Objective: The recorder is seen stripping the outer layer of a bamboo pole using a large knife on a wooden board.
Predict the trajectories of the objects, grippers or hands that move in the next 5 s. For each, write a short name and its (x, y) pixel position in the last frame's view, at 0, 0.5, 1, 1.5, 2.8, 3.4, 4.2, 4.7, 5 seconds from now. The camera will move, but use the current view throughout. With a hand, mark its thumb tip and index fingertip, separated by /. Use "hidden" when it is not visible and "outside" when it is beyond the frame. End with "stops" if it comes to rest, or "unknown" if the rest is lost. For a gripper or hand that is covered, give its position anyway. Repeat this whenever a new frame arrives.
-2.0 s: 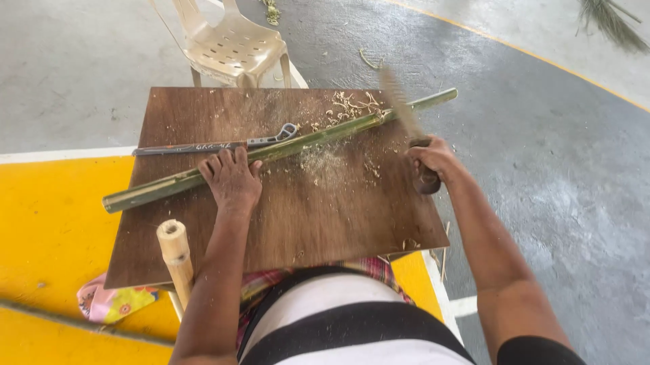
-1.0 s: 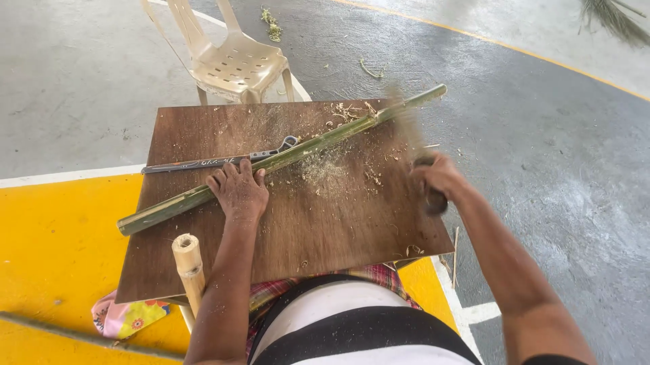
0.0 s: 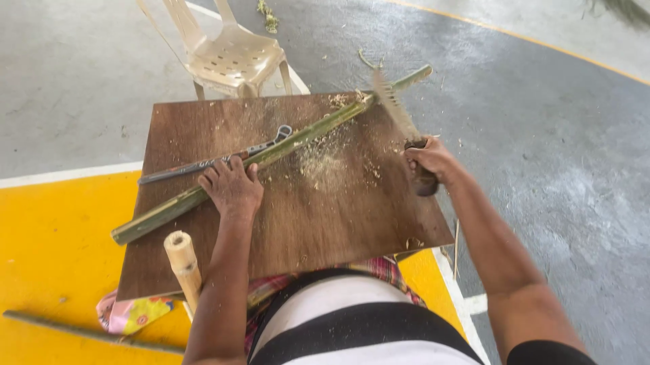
large knife with perforated blade: (405, 126) (384, 126) (376, 116) (375, 115) (427, 105) (402, 105) (381, 120) stops
right hand: (398, 163)/(399, 159) (382, 153)/(385, 148) (368, 145)/(376, 137) (387, 125)/(381, 126) (409, 120)/(410, 121) (389, 125)/(391, 128) (383, 134)/(378, 139) (391, 131)/(389, 134) (396, 140)/(393, 145)

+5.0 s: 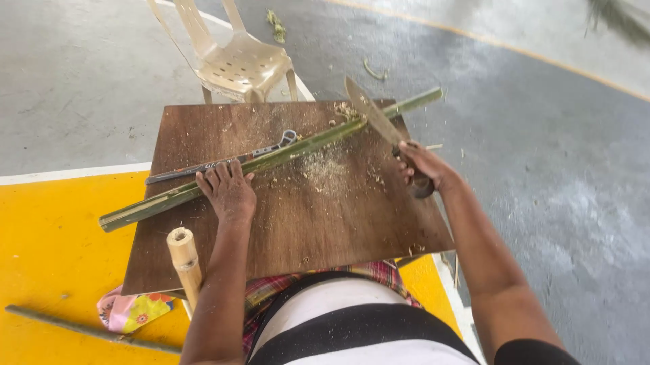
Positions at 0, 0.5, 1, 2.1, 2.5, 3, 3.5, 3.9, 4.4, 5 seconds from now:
green bamboo pole: (276, 158) (276, 162) (275, 162) (268, 166) (267, 164) (266, 164) (265, 162) (264, 160) (263, 156) (261, 156)
large knife with perforated blade: (388, 132) (417, 133) (398, 147) (386, 153) (414, 144) (373, 153) (398, 138) (409, 138) (377, 147) (371, 144)
left hand: (247, 182)/(235, 168) (248, 182)/(240, 165) (240, 182)/(234, 164) (254, 180)/(229, 161) (254, 173)/(230, 164) (250, 166)/(225, 157) (251, 165)/(225, 157) (249, 167)/(222, 158) (249, 165)/(224, 162) (246, 161)/(220, 157)
right hand: (398, 153)/(395, 158) (419, 148)/(415, 156) (411, 151)/(411, 159) (398, 174)/(395, 183) (411, 158)/(408, 163) (390, 161)/(386, 168) (395, 157)/(391, 163) (400, 159)/(393, 166) (382, 169)/(380, 177) (374, 163)/(372, 170)

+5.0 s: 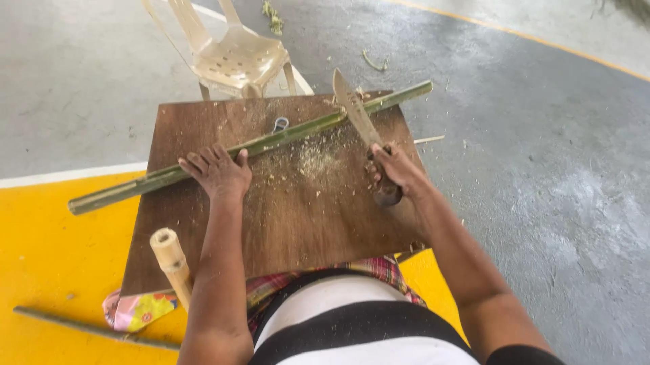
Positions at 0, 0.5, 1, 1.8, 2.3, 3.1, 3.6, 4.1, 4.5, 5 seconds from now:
green bamboo pole: (256, 147) (255, 149) (263, 153) (273, 151) (285, 148) (292, 150) (292, 150) (291, 146) (291, 151) (297, 155)
large knife with perforated blade: (366, 131) (341, 134) (358, 136) (331, 154) (378, 125) (357, 145) (392, 124) (391, 117) (378, 140) (395, 124)
left hand: (241, 152)/(214, 149) (244, 153)/(217, 148) (252, 156)/(232, 155) (263, 156)/(245, 149) (271, 153)/(259, 145) (277, 160)/(266, 151) (278, 162)/(270, 154) (281, 161)/(272, 152) (281, 161)/(273, 150) (283, 166)/(277, 151)
right hand: (370, 150)/(368, 158) (362, 169)/(365, 139) (382, 150)/(386, 145) (376, 157)/(378, 151) (399, 137)/(407, 142) (399, 155)/(402, 153) (414, 141)/(422, 146) (403, 152)/(410, 147) (408, 157)/(413, 151) (419, 140)/(423, 139)

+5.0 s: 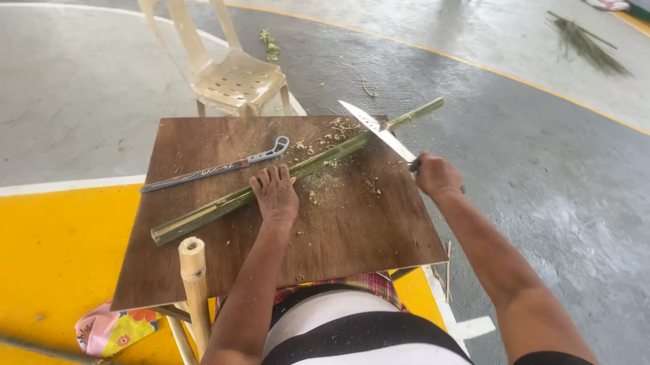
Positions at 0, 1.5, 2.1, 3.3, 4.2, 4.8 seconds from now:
large knife with perforated blade: (396, 145) (416, 142) (393, 140) (366, 168) (374, 148) (358, 161)
right hand: (418, 161)/(422, 160) (437, 171)/(442, 168) (417, 171)/(418, 163) (405, 177)/(405, 170) (403, 180)/(402, 167) (399, 182)/(399, 174)

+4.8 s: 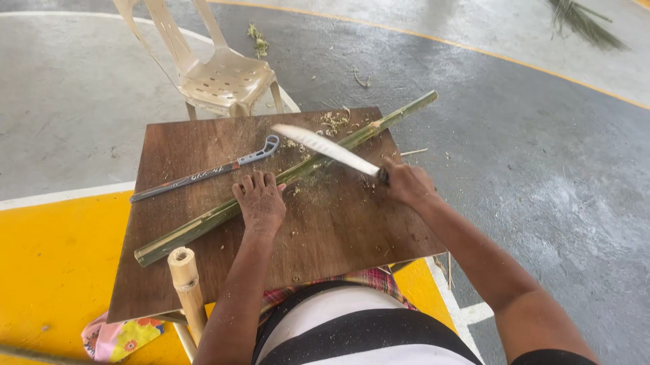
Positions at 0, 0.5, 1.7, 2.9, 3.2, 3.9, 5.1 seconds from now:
large knife with perforated blade: (350, 159) (381, 134) (380, 137) (369, 143) (347, 156) (347, 159) (348, 166)
left hand: (281, 185)/(267, 178) (281, 188)/(267, 181) (276, 181)/(267, 180) (274, 193)/(262, 184) (273, 193)/(263, 185) (274, 193)/(264, 186) (268, 197)/(258, 185)
right hand: (394, 178)/(394, 169) (405, 167)/(408, 160) (395, 163)/(400, 159) (395, 169)/(394, 162) (388, 167)/(392, 167) (387, 174)/(387, 169) (394, 174)/(394, 168)

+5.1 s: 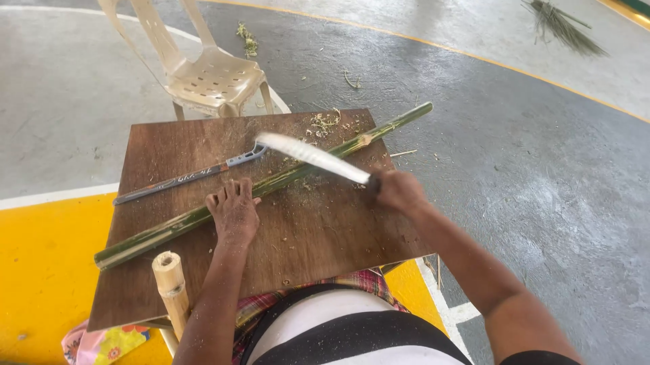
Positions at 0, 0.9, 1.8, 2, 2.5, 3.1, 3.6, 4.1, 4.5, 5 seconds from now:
green bamboo pole: (269, 184) (267, 182) (264, 190) (263, 190) (265, 189) (266, 187) (259, 189) (258, 189) (260, 189) (257, 194)
large knife with perforated blade: (337, 166) (336, 185) (335, 178) (344, 157) (351, 145) (381, 129) (380, 134) (369, 138) (362, 142) (362, 139)
left hand: (256, 198)/(246, 185) (256, 199)/(245, 181) (260, 200)/(247, 188) (260, 200)/(248, 190) (261, 199)/(248, 188) (263, 197)/(249, 187) (259, 199)/(246, 188) (258, 199)/(245, 188) (286, 186)/(273, 179) (292, 188)/(275, 177)
right hand: (384, 175)/(384, 169) (369, 217)/(372, 193) (373, 207)/(371, 191) (376, 183)/(377, 179) (378, 170)/(381, 168) (389, 159)/(397, 157) (398, 168)/(399, 163) (386, 169)/(390, 167) (394, 174)/(392, 152) (381, 177)/(384, 154)

